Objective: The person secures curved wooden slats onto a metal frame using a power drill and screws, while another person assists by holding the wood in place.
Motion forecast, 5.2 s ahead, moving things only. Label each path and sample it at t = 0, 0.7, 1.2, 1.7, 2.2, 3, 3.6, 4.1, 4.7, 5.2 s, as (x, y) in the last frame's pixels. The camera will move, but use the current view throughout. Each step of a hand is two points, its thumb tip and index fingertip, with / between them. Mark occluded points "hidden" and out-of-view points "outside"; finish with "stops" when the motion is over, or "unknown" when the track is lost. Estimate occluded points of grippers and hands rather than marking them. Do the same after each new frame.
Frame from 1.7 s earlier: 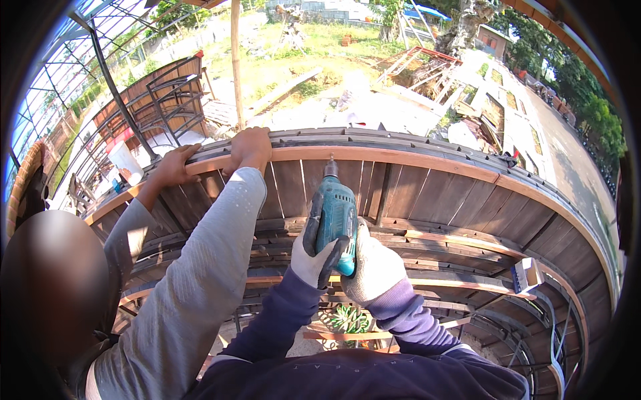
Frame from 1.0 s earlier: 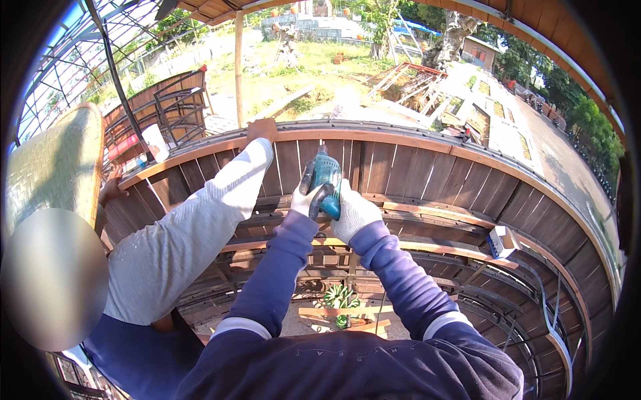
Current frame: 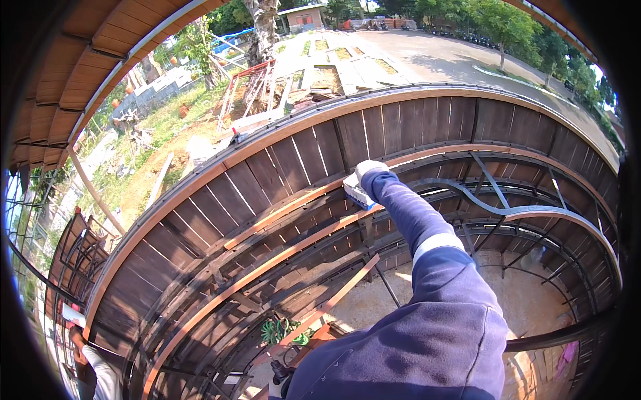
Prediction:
teal power drill: (281, 374) (301, 370) (301, 365) (303, 375) (296, 396) outside outside outside outside (131, 375)
left hand: (288, 374)/(288, 371) (314, 368)/(310, 367) (313, 366)/(309, 364) (314, 374)/(311, 373) (311, 394)/(305, 391) outside outside outside outside (117, 366)/(122, 358)
right hand: (360, 182)/(362, 177) (367, 184)/(363, 179) (372, 176)/(372, 173) (365, 171)/(364, 171) (352, 335)/(341, 342) outside outside outside outside/(163, 392) (150, 387)/(128, 366)

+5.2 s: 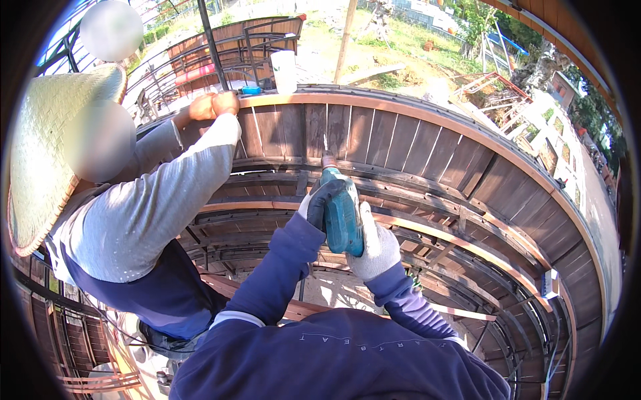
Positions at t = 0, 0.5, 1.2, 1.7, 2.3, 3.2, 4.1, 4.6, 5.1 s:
teal power drill: (340, 210) (315, 150) (315, 145) (312, 140) (312, 144) (314, 141) (313, 138) (309, 132) (316, 143)
left hand: (335, 184)/(343, 181) (317, 146)/(320, 133) (316, 141)/(318, 131) (318, 152)/(302, 131) (316, 163)/(301, 137) (317, 163)/(300, 136) (318, 157)/(302, 132) (314, 141)/(301, 122) (319, 161)/(308, 133)
right hand: (349, 244)/(365, 205) (327, 180)/(336, 140) (326, 174)/(335, 137) (320, 174)/(334, 137) (317, 177)/(327, 141) (319, 174)/(330, 140) (322, 173)/(326, 151) (320, 167)/(328, 129) (325, 173)/(333, 135)

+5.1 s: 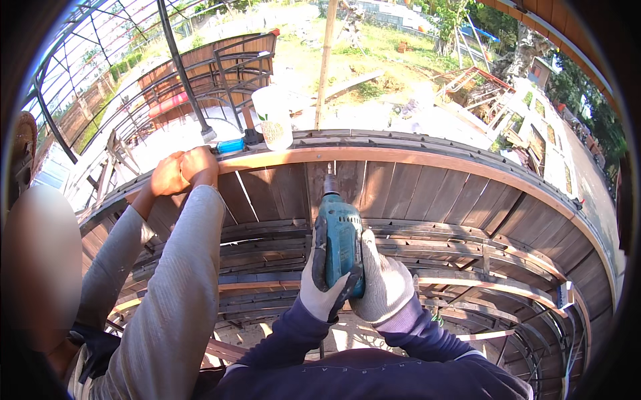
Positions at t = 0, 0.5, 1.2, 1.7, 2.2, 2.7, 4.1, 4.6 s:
teal power drill: (340, 238) (379, 205) (358, 211) (341, 224) (336, 223) (332, 217) (360, 345) (364, 358)
left hand: (350, 266)/(325, 220) (384, 227)/(373, 203) (355, 185)/(364, 186) (328, 166)/(334, 175) (323, 164)/(332, 174) (346, 238)/(315, 203) (365, 322)/(366, 318) (373, 363)/(365, 353)
right hand: (357, 277)/(366, 227) (387, 251)/(407, 202) (374, 255)/(386, 203) (365, 262)/(364, 214) (359, 260)/(360, 212) (343, 263)/(357, 210) (407, 360)/(408, 337) (547, 315)/(551, 307)

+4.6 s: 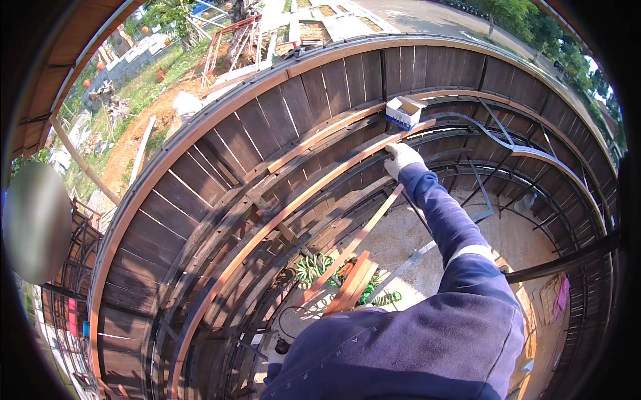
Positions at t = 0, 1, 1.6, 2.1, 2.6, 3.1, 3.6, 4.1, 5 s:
teal power drill: (282, 347) (318, 358) (325, 373) (326, 378) (326, 377) (327, 381) (332, 379) (334, 385) (330, 373)
blue and white screw box: (404, 113) (289, 176) (267, 193) (268, 194) (271, 185) (268, 193) (262, 202) (261, 204) (264, 196)
left hand: (289, 345)/(282, 342) (327, 352)/(319, 356) (335, 370)/(328, 377) (335, 374)/(333, 377) (336, 372)/(335, 375) (335, 374)/(336, 377) (340, 376)/(336, 379) (337, 379)/(335, 382) (339, 372)/(335, 374)
right hand: (391, 160)/(390, 149) (309, 184)/(306, 179) (263, 183)/(259, 184) (259, 191)/(256, 192) (263, 180)/(261, 181) (261, 181)/(260, 177) (261, 193)/(255, 199) (263, 193)/(259, 195) (272, 167)/(259, 162)

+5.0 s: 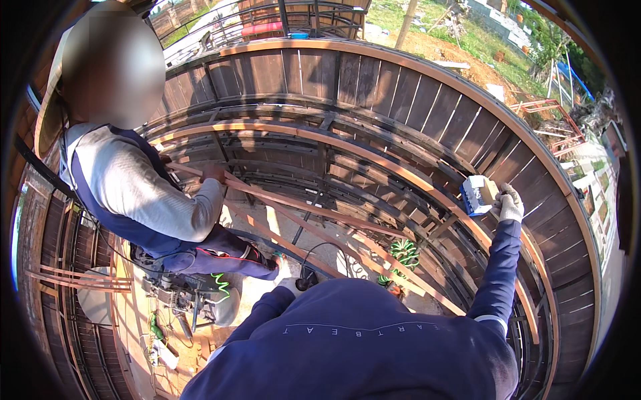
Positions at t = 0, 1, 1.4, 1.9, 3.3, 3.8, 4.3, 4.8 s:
teal power drill: (306, 282) (371, 287) (364, 283) (330, 270) (342, 260) (343, 257) (350, 256) (339, 251)
blue and white screw box: (478, 195) (478, 195) (478, 195) (474, 190) (516, 229) stops
left hand: (310, 291)/(303, 286) (376, 299)/(374, 290) (369, 296)/(368, 288) (338, 278)/(338, 272) (350, 268)/(346, 263) (349, 265)/(344, 261) (357, 266)/(351, 260) (340, 227)/(336, 225)
right hand: (501, 197)/(501, 184) (432, 296)/(430, 279) (476, 237)/(478, 224) (471, 207)/(472, 203) (507, 232)/(507, 232) (508, 221)/(508, 221) stops

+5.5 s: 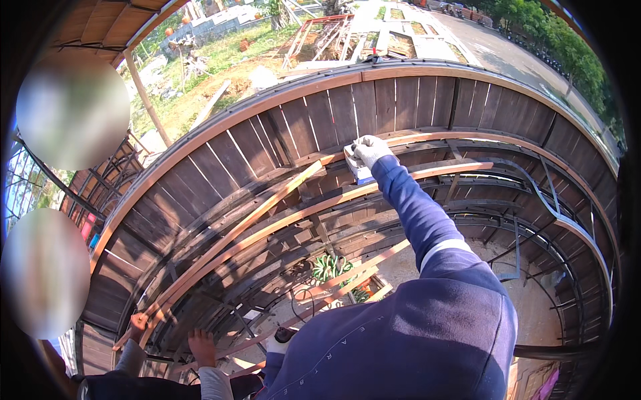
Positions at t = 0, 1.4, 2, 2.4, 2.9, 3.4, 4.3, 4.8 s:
teal power drill: (285, 335) (317, 340) (298, 321) (301, 296) (334, 253) (339, 222) (342, 227) (348, 232)
long thin wooden slat: (220, 246) (220, 246) (220, 246) (220, 246) (220, 246) (231, 218) (220, 242) (209, 255)
left hand: (262, 336)/(258, 335) (333, 343)/(322, 334) (274, 300)/(277, 297) (283, 259)/(284, 257) (298, 225)/(301, 218) (270, 202)/(257, 184) (276, 210)/(262, 186) (281, 210)/(266, 185)
right hand: (357, 150)/(354, 149) (332, 343)/(312, 333) (339, 338)/(319, 309) (321, 314)/(315, 287) (337, 294)/(334, 265) (339, 254)/(340, 234) (351, 255)/(343, 244) (359, 263)/(351, 249)

